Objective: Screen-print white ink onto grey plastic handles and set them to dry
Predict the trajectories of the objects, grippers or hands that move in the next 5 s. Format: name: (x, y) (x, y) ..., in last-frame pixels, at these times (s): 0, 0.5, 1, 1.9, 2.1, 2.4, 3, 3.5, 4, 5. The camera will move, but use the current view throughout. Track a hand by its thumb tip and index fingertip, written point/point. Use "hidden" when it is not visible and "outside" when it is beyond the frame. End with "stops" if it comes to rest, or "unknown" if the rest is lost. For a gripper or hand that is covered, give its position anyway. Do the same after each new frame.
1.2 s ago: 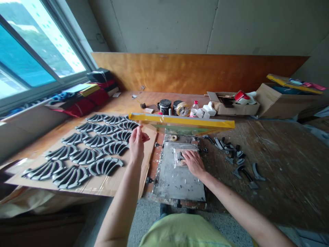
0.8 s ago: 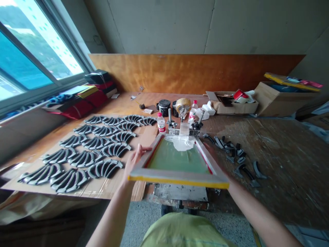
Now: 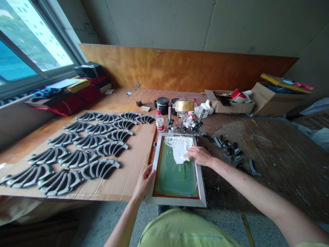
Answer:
aluminium screen-printing frame with green mesh: (177, 169) (177, 170) (183, 135) (170, 121) (170, 121) (178, 121) (177, 167) (176, 168) (177, 168) (168, 123)
small ink squeegee: (186, 156) (184, 146) (185, 123) (185, 123) (185, 123) (185, 123) (185, 123) (185, 150) (185, 157) hidden
curved grey plastic handle: hidden hidden (187, 155) (144, 168) (137, 170) stops
curved grey plastic handle: hidden hidden hidden (232, 166) (209, 156) (181, 157) hidden hidden hidden (185, 155)
left hand: (154, 170)/(154, 165) (154, 169)/(153, 164) (142, 128)/(150, 130) unknown
right hand: (192, 154)/(189, 158) (185, 151)/(180, 148) (196, 146)/(197, 141) (234, 166)/(229, 165) (211, 158)/(209, 155) (182, 159)/(178, 156) (200, 139)/(200, 138) (188, 151)/(185, 153) (188, 157)/(183, 158) (188, 158)/(186, 154)

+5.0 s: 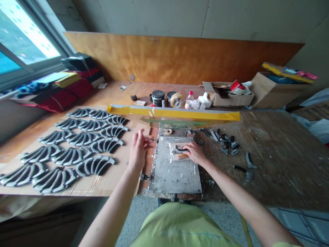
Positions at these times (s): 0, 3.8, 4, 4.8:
clear plastic bottle with red cap: hidden hidden (176, 173) (212, 172)
white wiping tissue: hidden (218, 163) (214, 166) (224, 172)
curved grey plastic handle: (180, 150) (169, 175) stops
right hand: (184, 153)/(182, 149) (224, 160)/(220, 159) (221, 163)/(216, 161) (232, 170)/(222, 166)

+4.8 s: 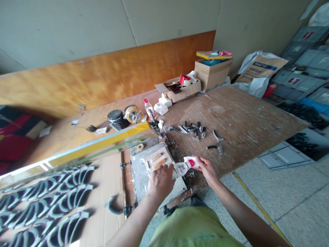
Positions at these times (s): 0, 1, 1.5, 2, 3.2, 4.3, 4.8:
clear plastic bottle with red cap: (180, 169) hidden hidden (112, 137) stops
white wiping tissue: (192, 162) (179, 172) (184, 170) (172, 165) (159, 168) (164, 162) (179, 143)
curved grey plastic handle: (151, 191) (151, 191) (151, 191) (149, 189) (160, 177) (163, 172) (169, 167)
right hand: (196, 156)/(191, 156) (184, 170)/(186, 169) (187, 167)/(191, 170) (174, 163)/(178, 166) (159, 170)/(162, 173) (165, 164)/(166, 170) (178, 142)/(181, 146)

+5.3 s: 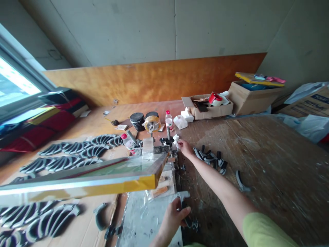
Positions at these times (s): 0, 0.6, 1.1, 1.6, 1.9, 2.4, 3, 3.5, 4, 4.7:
aluminium screen-printing frame with green mesh: (98, 177) (98, 177) (98, 177) (98, 177) (115, 164) (126, 209) (145, 206) (145, 206) (146, 206) (140, 153)
small ink squeegee: (148, 145) (148, 145) (148, 145) (148, 145) (148, 145) (148, 145) (150, 166) (143, 197) (135, 195) (131, 150)
curved grey plastic handle: (185, 207) (193, 187) (191, 192) stops
curved grey plastic handle: (197, 152) (197, 157) (186, 169) (151, 191) (147, 189) hidden hidden hidden hidden (153, 188)
left hand: (190, 207)/(187, 206) (196, 194)/(194, 189) (194, 210)/(191, 197) (112, 213)/(118, 203) (62, 180)/(80, 174) (76, 204)/(96, 197) (113, 213)/(119, 200) (113, 214)/(119, 201) (111, 214)/(118, 202) (63, 177)/(87, 172)
right hand: (178, 145)/(177, 144) (196, 159)/(197, 158) (186, 169)/(189, 169) (158, 187)/(155, 188) (152, 190)/(148, 178) (173, 169)/(170, 162) (156, 165)/(157, 163) (161, 187)/(157, 192) (153, 185)/(148, 184) (168, 173)/(169, 167)

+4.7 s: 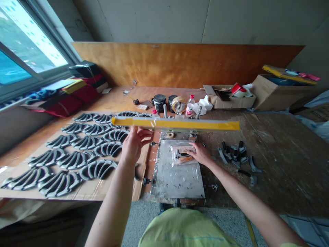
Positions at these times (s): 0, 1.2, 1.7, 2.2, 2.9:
aluminium screen-printing frame with green mesh: (176, 125) (177, 121) (174, 165) (174, 168) (174, 169)
small ink squeegee: (180, 117) (180, 117) (180, 117) (178, 142) (180, 152)
curved grey plastic handle: (183, 154) (126, 177) stops
left hand: (135, 126)/(144, 129) (135, 146)/(138, 150) (138, 152)/(145, 151) (151, 168)/(148, 162) (150, 167)/(148, 162)
right hand: (193, 147)/(194, 142) (186, 156)/(181, 154) (197, 140)/(193, 136) (183, 146)/(181, 146) (183, 152)/(180, 150)

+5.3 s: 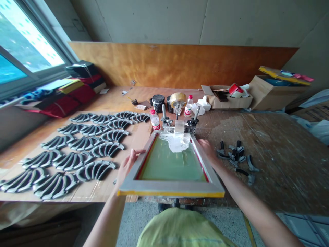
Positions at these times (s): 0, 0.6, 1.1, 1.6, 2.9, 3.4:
aluminium screen-printing frame with green mesh: (173, 163) (172, 168) (172, 168) hidden (179, 121) (179, 121)
small ink squeegee: (179, 128) (180, 153) (180, 155) (180, 124) hidden hidden
curved grey plastic handle: hidden hidden hidden hidden (115, 187) (125, 185)
curved grey plastic handle: hidden hidden hidden hidden (223, 150) (179, 155)
left hand: (138, 151)/(144, 152) (149, 168)/(149, 164) (149, 167)/(149, 164) unknown
right hand: (195, 144)/(191, 140) (187, 152)/(183, 155) (183, 154)/(180, 155) (193, 129)/(193, 124) (226, 155)/(226, 154) (184, 156)/(179, 154)

